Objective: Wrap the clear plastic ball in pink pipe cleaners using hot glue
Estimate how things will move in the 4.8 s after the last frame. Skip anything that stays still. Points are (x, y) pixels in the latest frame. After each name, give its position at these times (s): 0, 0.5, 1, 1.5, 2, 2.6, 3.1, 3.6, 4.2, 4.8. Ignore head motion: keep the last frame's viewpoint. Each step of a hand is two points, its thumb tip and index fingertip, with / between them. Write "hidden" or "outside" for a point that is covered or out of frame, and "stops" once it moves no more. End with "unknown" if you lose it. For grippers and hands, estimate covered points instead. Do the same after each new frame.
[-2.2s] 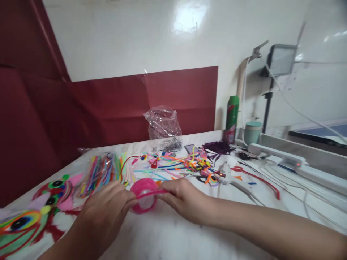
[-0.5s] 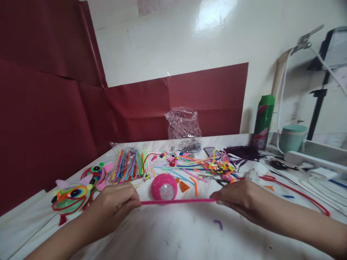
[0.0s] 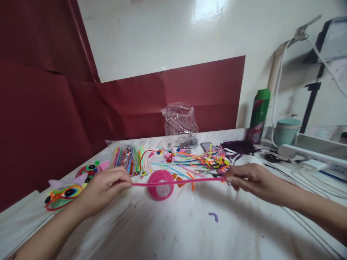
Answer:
long pink pipe cleaner: (178, 182) (172, 216) outside (176, 206) (175, 203) (191, 195) (177, 187) (188, 187) (206, 214) (205, 201)

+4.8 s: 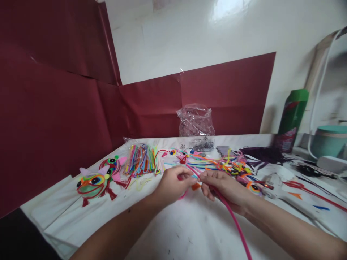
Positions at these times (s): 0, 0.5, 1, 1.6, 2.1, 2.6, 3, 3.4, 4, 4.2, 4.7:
clear plastic ball wrapped in pink pipe cleaners: (183, 189) (183, 189) (178, 183) (187, 183) (187, 184) (184, 180) (184, 180) (185, 180) (184, 182) (183, 181) (179, 182)
long pink pipe cleaner: (226, 204) (229, 203) (249, 205) (249, 205) (249, 205) (249, 205) (249, 205) (249, 205) (249, 205) (249, 205) hidden
white hot glue gun: (278, 188) (278, 188) (278, 188) (278, 188) (278, 188) (278, 188) (276, 182) (302, 171) (288, 138) (276, 136) (216, 188)
left hand: (192, 177)/(191, 178) (188, 177)/(186, 179) (183, 196)/(176, 170) (188, 182)/(183, 172) (191, 194)/(183, 172) (185, 183)/(178, 170) (186, 183)/(179, 170) (186, 184)/(180, 170) (186, 187)/(180, 171) (184, 183)/(180, 170) (185, 189)/(177, 172)
right hand: (198, 176)/(203, 186) (202, 175)/(207, 184) (205, 176)/(201, 172) (195, 190)/(193, 178) (193, 195)/(193, 180) (254, 168)/(254, 164) (276, 193)/(276, 186) (287, 178)/(289, 173) (280, 147)/(272, 145) (272, 143)/(261, 143) (213, 196)/(209, 199)

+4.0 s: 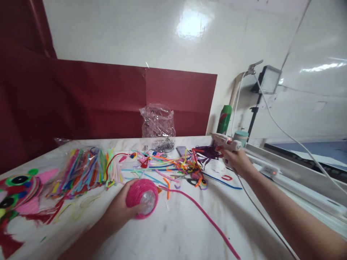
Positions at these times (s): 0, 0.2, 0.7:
white hot glue gun: (227, 142) (221, 141) (178, 199)
right hand: (221, 149)/(216, 147) (217, 146)/(210, 147) (174, 208)/(169, 210)

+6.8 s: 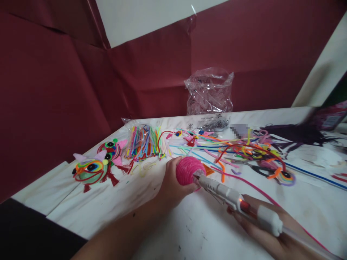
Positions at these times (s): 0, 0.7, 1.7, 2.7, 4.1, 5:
right hand: (238, 209)/(248, 225) (239, 212)/(240, 218) (238, 215)/(238, 218) (237, 213)/(242, 222) (239, 213)/(240, 219) (239, 213)/(238, 218)

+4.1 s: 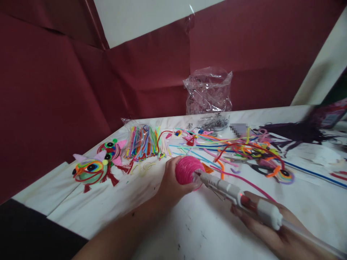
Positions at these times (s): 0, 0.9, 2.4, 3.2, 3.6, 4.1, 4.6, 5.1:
clear plastic ball wrapped in pink pipe cleaners: (189, 173) (189, 173) (190, 173) (190, 173) (189, 172) (188, 169) (181, 166) (180, 168)
long pink pipe cleaner: (254, 186) (254, 186) (254, 186) (254, 186) (254, 186) (254, 186) (254, 186) (287, 221)
white hot glue gun: (239, 198) (241, 197) (240, 199) (242, 196) (241, 195) (311, 151) (303, 177) (286, 178)
left hand: (197, 186)/(182, 158) (197, 185)/(182, 159) (198, 186)/(182, 159) (198, 186)/(182, 159) (198, 185)/(182, 159) (196, 176)/(179, 155) (186, 170)/(173, 153) (185, 173)/(173, 153)
right hand: (237, 211)/(238, 218) (238, 211)/(237, 216) (237, 215)/(239, 223) (242, 213)/(238, 215) (238, 210)/(241, 218) (294, 161)/(299, 162) (324, 184)/(319, 184) (213, 166)/(212, 164)

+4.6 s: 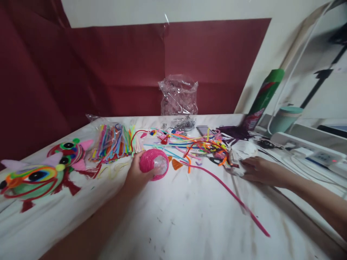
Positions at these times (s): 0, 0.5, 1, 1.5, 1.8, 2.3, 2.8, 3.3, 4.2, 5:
clear plastic ball wrapped in pink pipe cleaners: (154, 165) (152, 167) (157, 171) (160, 175) stops
long pink pipe cleaner: (230, 191) (229, 195) (213, 173) (211, 170) (212, 170) (212, 169) (213, 171) (212, 178) (174, 174) (173, 173)
white hot glue gun: (236, 163) (226, 164) stops
left hand: (158, 168)/(146, 152) (157, 170)/(146, 153) (160, 176)/(151, 156) (164, 188)/(156, 159) (166, 189)/(158, 159) (164, 179)/(158, 159) (163, 179)/(156, 160) (161, 179)/(155, 160) (155, 170)/(156, 160) (164, 181)/(156, 163)
right hand: (248, 167)/(245, 167) (182, 162)/(181, 161) (180, 141)/(183, 145) (171, 172)/(173, 179) (171, 173)/(172, 180) (171, 173)/(172, 180) (172, 174)/(175, 178) (170, 174)/(176, 180) (171, 175)/(177, 181) (170, 178)/(175, 183)

